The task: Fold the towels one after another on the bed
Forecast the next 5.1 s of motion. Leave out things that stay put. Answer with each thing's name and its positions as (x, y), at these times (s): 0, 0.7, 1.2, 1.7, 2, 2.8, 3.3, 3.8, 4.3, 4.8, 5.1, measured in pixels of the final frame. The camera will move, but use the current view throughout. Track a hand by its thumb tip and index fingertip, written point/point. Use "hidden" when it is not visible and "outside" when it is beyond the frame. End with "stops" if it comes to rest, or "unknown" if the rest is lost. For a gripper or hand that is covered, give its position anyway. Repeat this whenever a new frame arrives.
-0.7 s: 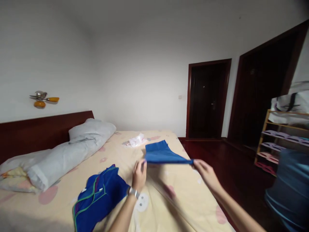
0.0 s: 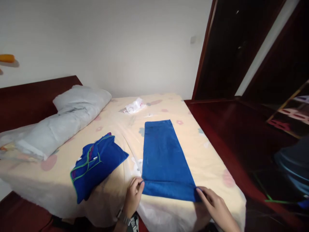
long blue towel: (165, 157) (163, 157) (164, 158) (165, 159) (166, 159) (165, 161) (164, 162) stops
left hand: (143, 182)/(145, 184) (145, 182)/(144, 188) (148, 185)/(148, 190) (144, 192)/(144, 194) (141, 198)/(143, 194) (145, 193)/(145, 197) (145, 192)/(145, 201) (145, 198)/(146, 191) (144, 194)/(145, 189) (146, 202)/(147, 196) (139, 203)/(147, 195)
right hand: (198, 190)/(195, 189) (189, 186)/(192, 192) (195, 189)/(196, 191) (195, 193)/(198, 200) (196, 196)/(199, 201) (195, 195)/(198, 199) (196, 197)/(198, 199) (197, 201)/(198, 201) (196, 197)/(196, 196) (198, 199)/(195, 197) (201, 217)/(191, 202)

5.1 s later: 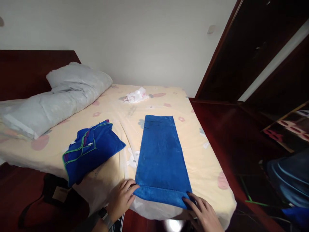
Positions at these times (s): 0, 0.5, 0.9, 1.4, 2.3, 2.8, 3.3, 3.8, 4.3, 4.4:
long blue towel: (162, 157) (162, 152) (161, 152) (161, 155) (161, 150) (161, 148) (160, 149) (161, 145) (161, 146) (161, 150)
left hand: (132, 192)/(141, 185) (136, 180)/(138, 183) (139, 177)/(140, 174) (135, 179)/(137, 174) (136, 176)/(140, 171) (135, 167)/(138, 163) (137, 177)/(143, 171) (138, 166)/(138, 159) (135, 162)/(137, 158) (136, 164)/(137, 160)
right hand: (191, 210)/(184, 197) (194, 190)/(191, 187) (188, 184)/(189, 178) (185, 191)/(184, 189) (188, 187)/(185, 181) (186, 177)/(186, 174) (185, 186)/(181, 178) (186, 173)/(186, 169) (187, 170)/(186, 170) (186, 173)/(185, 174)

